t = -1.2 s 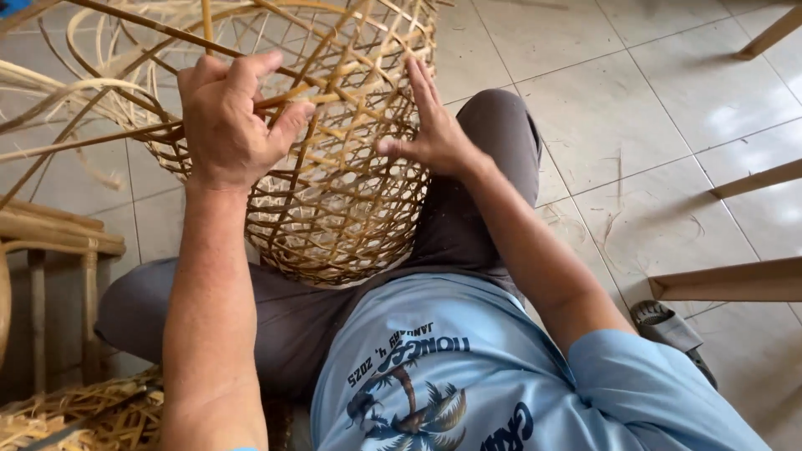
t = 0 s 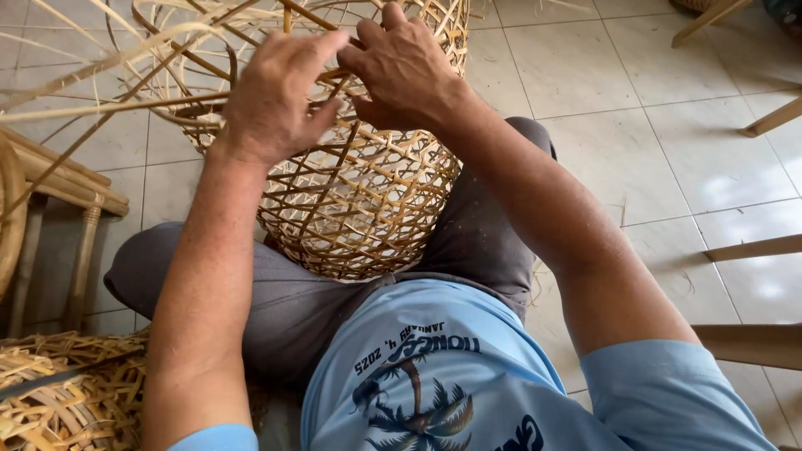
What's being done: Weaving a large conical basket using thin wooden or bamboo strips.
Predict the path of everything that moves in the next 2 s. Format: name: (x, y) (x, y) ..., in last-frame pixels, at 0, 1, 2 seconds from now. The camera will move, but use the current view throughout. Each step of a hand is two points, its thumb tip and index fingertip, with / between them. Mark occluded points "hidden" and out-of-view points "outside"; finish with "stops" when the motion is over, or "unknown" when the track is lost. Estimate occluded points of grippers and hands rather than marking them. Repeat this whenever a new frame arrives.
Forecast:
long bamboo weaving strip: (182, 100) (179, 78) (162, 81)
left hand: (340, 86)/(345, 29) (315, 48)/(313, 64) (301, 61)/(306, 61)
right hand: (351, 90)/(351, 54) (396, 77)/(395, 63) (379, 56)/(378, 69)

